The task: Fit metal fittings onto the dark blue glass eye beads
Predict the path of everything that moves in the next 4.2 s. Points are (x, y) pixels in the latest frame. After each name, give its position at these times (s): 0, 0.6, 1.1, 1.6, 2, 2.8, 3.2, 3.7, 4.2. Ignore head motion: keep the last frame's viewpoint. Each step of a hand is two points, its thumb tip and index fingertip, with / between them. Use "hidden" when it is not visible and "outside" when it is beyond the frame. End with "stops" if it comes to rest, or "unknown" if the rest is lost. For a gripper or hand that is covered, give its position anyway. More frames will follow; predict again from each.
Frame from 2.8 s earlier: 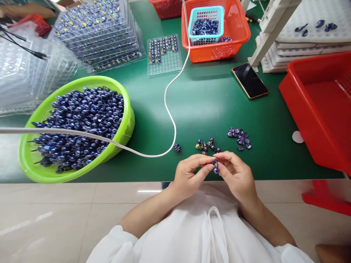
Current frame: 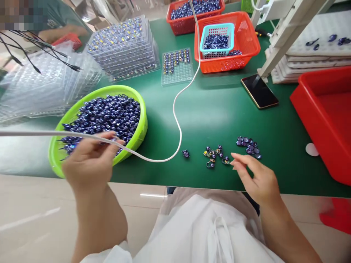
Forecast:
metal fitting with blue and yellow parts: (226, 161) (227, 159) (224, 165) (218, 173) (219, 173) (221, 170) (217, 182) (218, 179) (217, 179)
left hand: (125, 140)/(112, 131) (196, 167)/(200, 163) (225, 169)/(223, 162) (221, 175)/(219, 159) (222, 178)/(218, 165) (214, 174)/(218, 172) (205, 178)/(211, 176) (188, 155)/(190, 155) (187, 156)/(188, 155)
right hand: (236, 166)/(231, 156) (228, 162)/(225, 163) (228, 169)/(227, 168) (226, 178)/(218, 164) (220, 176)/(219, 174) (223, 175)/(220, 167) (223, 182)/(220, 185) (224, 178)/(224, 183) (222, 178)/(223, 183)

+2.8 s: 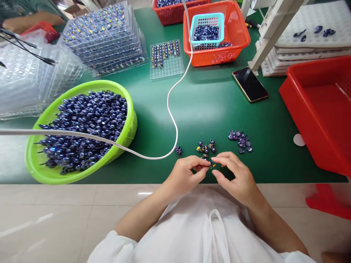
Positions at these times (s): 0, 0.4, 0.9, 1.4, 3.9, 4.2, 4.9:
metal fitting with blue and yellow parts: (213, 164) (209, 177) (211, 174) (210, 174) hidden hidden (203, 178)
dark blue glossy bead: hidden (178, 149) (178, 149) (175, 146) hidden hidden (194, 191)
left hand: (206, 169)/(211, 167) (197, 173)/(203, 172) (181, 152)/(183, 152) (180, 153)/(181, 151) outside (315, 70)/(315, 61) (205, 184)/(207, 171)
right hand: (216, 170)/(212, 161) (216, 176)/(213, 179) (216, 173)/(216, 177) (215, 172)/(215, 178) unknown

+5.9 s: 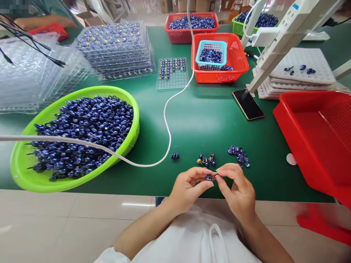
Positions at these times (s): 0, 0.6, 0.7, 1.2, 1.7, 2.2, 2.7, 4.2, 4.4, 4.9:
metal fitting with blue and yellow parts: (214, 176) (213, 179) (212, 180) (210, 181) (211, 178) (209, 182) (213, 176) (215, 178) (217, 178) (213, 185)
left hand: (214, 184)/(212, 175) (214, 184)/(216, 177) (215, 186)/(217, 178) (212, 183)/(219, 177) (211, 174)/(211, 169) (213, 177)/(211, 175) (212, 171)/(212, 169) (214, 179)/(219, 175) (217, 181)/(220, 177) (215, 177)/(215, 177)
right hand: (219, 177)/(218, 175) (217, 179)/(216, 182) (216, 179)/(216, 183) (213, 178)/(216, 180) (218, 175)/(216, 174) (217, 186)/(212, 183) (213, 182)/(216, 179) (219, 178)/(221, 180) (219, 178)/(222, 179) (224, 187)/(215, 185)

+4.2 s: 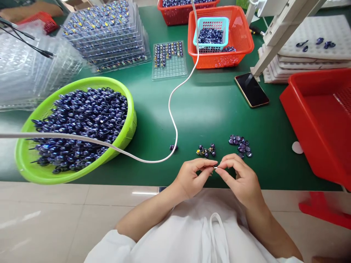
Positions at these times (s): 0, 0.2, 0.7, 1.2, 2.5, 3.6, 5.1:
metal fitting with blue and yellow parts: (214, 169) (216, 168) (212, 175) (215, 177) (216, 174) (209, 162) (213, 170)
dark blue glossy bead: (213, 169) (215, 168) (212, 168) (214, 170) (216, 171) (211, 157) (213, 165)
flat dark blue cap: hidden hidden hidden hidden hidden (229, 162) (214, 163)
left hand: (213, 170)/(219, 165) (216, 172)/(219, 167) (214, 168)/(214, 167) (216, 170)/(215, 166) (215, 172)/(218, 170) (213, 161)/(211, 158) (210, 167)/(214, 161)
right hand: (219, 168)/(220, 170) (218, 168)/(221, 170) (224, 177)/(213, 176) (223, 176)/(219, 173) (221, 171)/(218, 172) (231, 166)/(228, 163) (215, 164)/(215, 161)

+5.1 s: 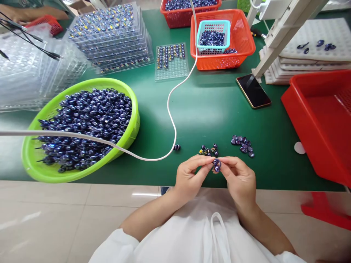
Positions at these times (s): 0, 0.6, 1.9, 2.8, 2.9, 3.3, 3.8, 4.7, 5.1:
dark blue glossy bead: (216, 164) (214, 169) (217, 173) (173, 170) (154, 160) hidden hidden hidden hidden
flat dark blue cap: (217, 162) (215, 167) (218, 172) (174, 169) (155, 160) hidden hidden hidden hidden
metal fitting with blue and yellow parts: (207, 161) (207, 161) (207, 161) (207, 161) (207, 161) (207, 161) (207, 166) (212, 178) (210, 177)
left hand: (213, 166)/(218, 161) (211, 169)/(215, 167) (223, 183)/(221, 164) (181, 175)/(181, 162) (161, 163)/(160, 154) (139, 143)/(135, 132) (201, 169)/(206, 156) (213, 181)/(214, 178) (213, 180)/(214, 177)
right hand: (218, 164)/(218, 161) (215, 168)/(212, 163) (219, 176)/(212, 171) (203, 185)/(196, 166) (206, 182)/(199, 164) (224, 163)/(221, 160) (213, 166)/(210, 166) (217, 176)/(213, 174) (216, 177)/(209, 175)

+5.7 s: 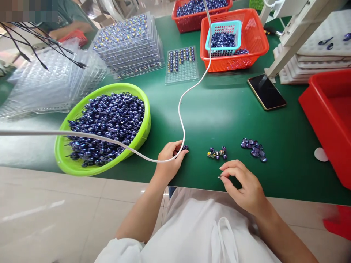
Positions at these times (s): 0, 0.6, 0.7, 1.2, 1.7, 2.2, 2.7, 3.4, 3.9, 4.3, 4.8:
metal fitting with blue and yellow parts: (220, 176) (220, 177) (223, 177) (222, 181) (224, 173) (220, 176) (219, 174) (215, 173) (220, 173) (222, 173) (223, 183)
dark blue glossy bead: (185, 148) (185, 150) (190, 157) (216, 162) (220, 173) (218, 175) (218, 171) (214, 168) (218, 171) (221, 170) (222, 175)
left hand: (185, 151)/(185, 144) (186, 153)/(189, 147) (194, 159)/(194, 151) (220, 168)/(216, 161) (221, 180)/(221, 170) (221, 182)/(224, 172) (220, 175)/(222, 168) (216, 169)/(215, 167) (221, 170)/(221, 167) (224, 174)/(225, 168) (224, 174)/(223, 172)
right hand: (226, 178)/(224, 179) (225, 177)/(225, 179) (226, 175)/(226, 178) (224, 180)/(224, 182) (224, 173)/(225, 178) (221, 173)/(223, 178) (220, 169)/(222, 172) (226, 176)/(224, 174) (224, 173)/(222, 174) (225, 172)/(223, 173) (233, 181)/(221, 183)

